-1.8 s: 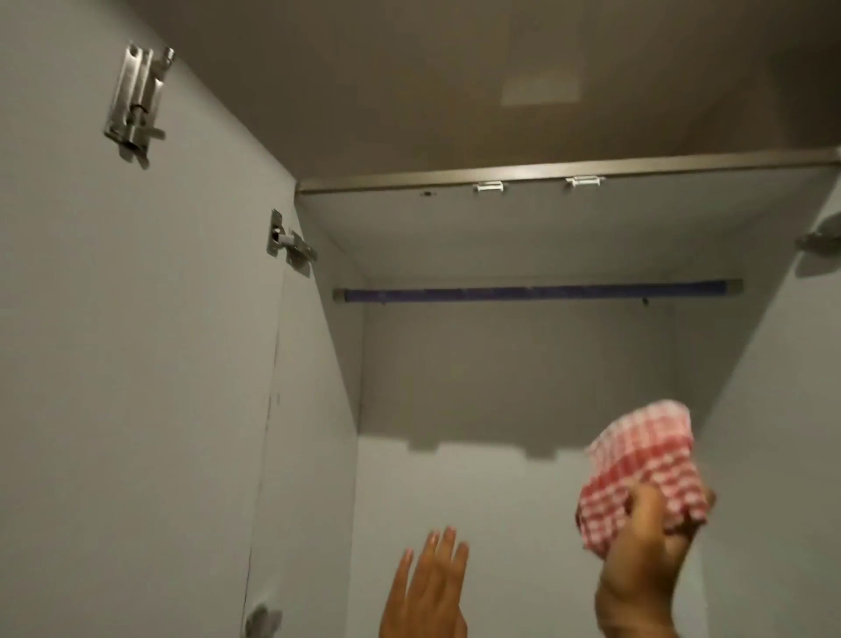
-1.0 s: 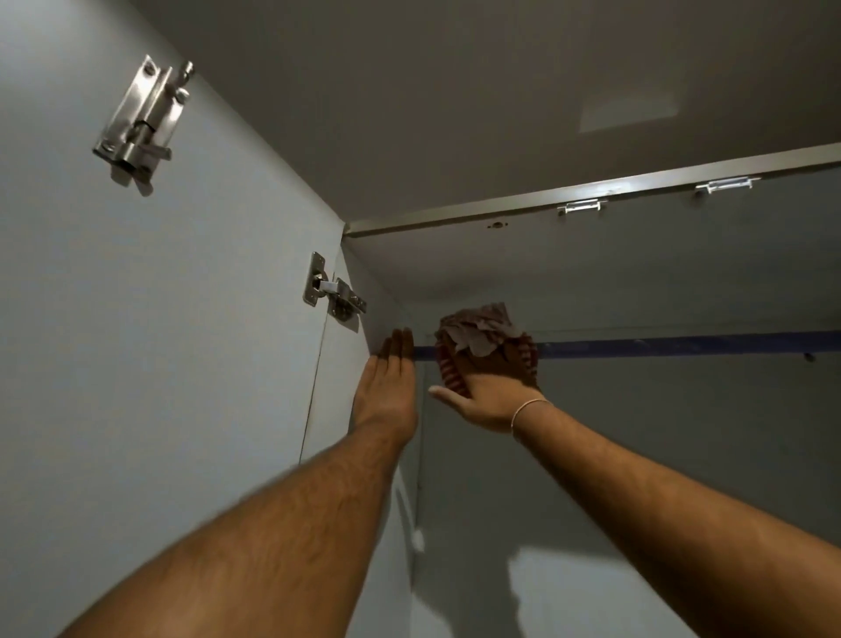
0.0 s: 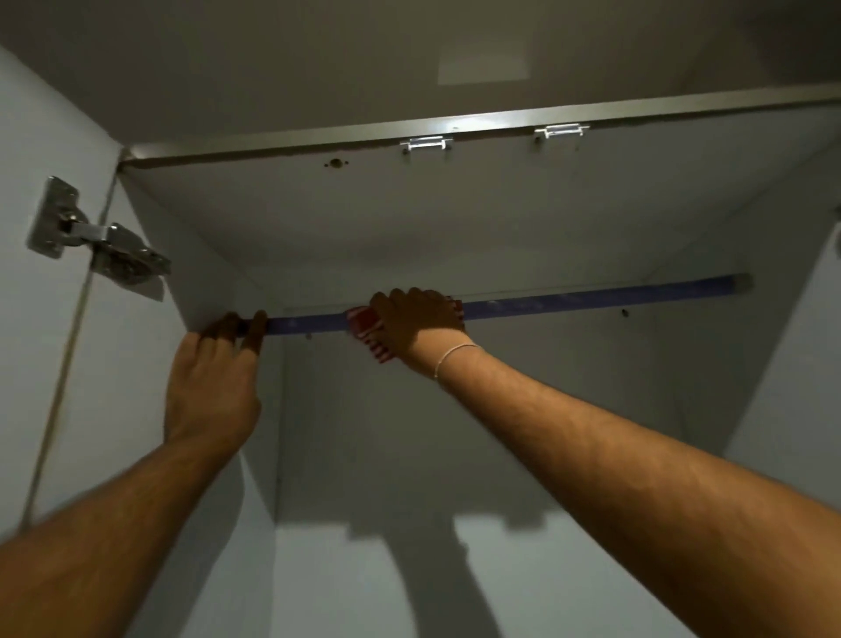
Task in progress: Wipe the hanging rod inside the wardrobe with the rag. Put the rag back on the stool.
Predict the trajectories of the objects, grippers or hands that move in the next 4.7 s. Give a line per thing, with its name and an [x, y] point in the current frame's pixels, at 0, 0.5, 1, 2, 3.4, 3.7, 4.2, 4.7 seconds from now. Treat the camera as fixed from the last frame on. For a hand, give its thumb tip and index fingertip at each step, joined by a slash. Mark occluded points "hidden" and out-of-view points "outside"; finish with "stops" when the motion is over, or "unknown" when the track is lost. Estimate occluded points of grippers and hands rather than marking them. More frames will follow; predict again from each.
red and white checkered rag: [374, 329] [605, 310] [675, 301] [491, 317] outside hidden hidden hidden
left hand: [227, 405]/[246, 324] [364, 378]/[371, 305] [417, 370]/[407, 304] [432, 380]/[411, 308] outside unknown
right hand: [376, 331]/[378, 305] [578, 318]/[603, 304] [638, 317]/[655, 295] [503, 328]/[499, 292] outside unknown

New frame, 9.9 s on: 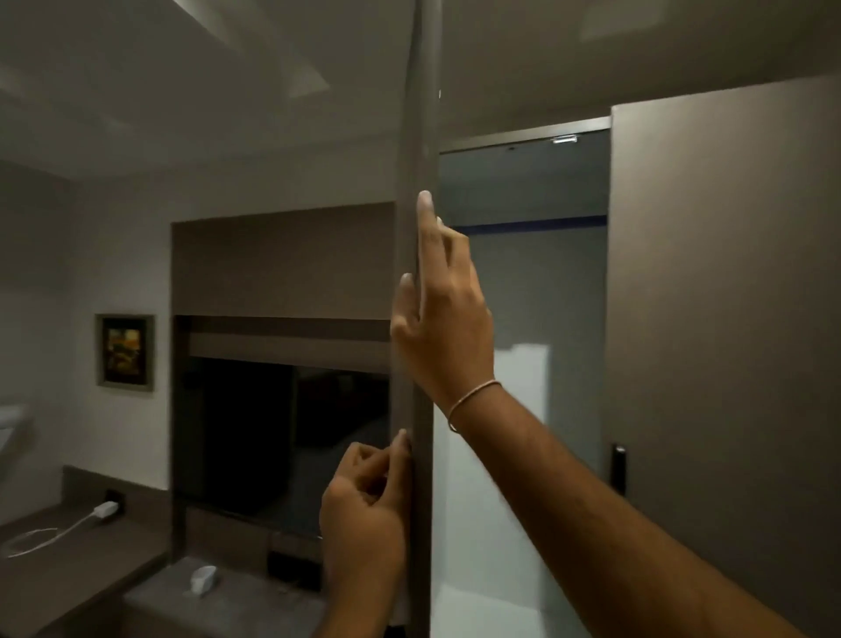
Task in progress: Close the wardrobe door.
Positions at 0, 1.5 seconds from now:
wardrobe door with black handle and lock: [729, 355] [762, 379]
wardrobe door with metal slide bolt: [418, 388] [475, 375]
left hand: [407, 441]/[423, 465] [595, 450]/[577, 404]
right hand: [415, 278]/[438, 197] [601, 326]/[616, 275]

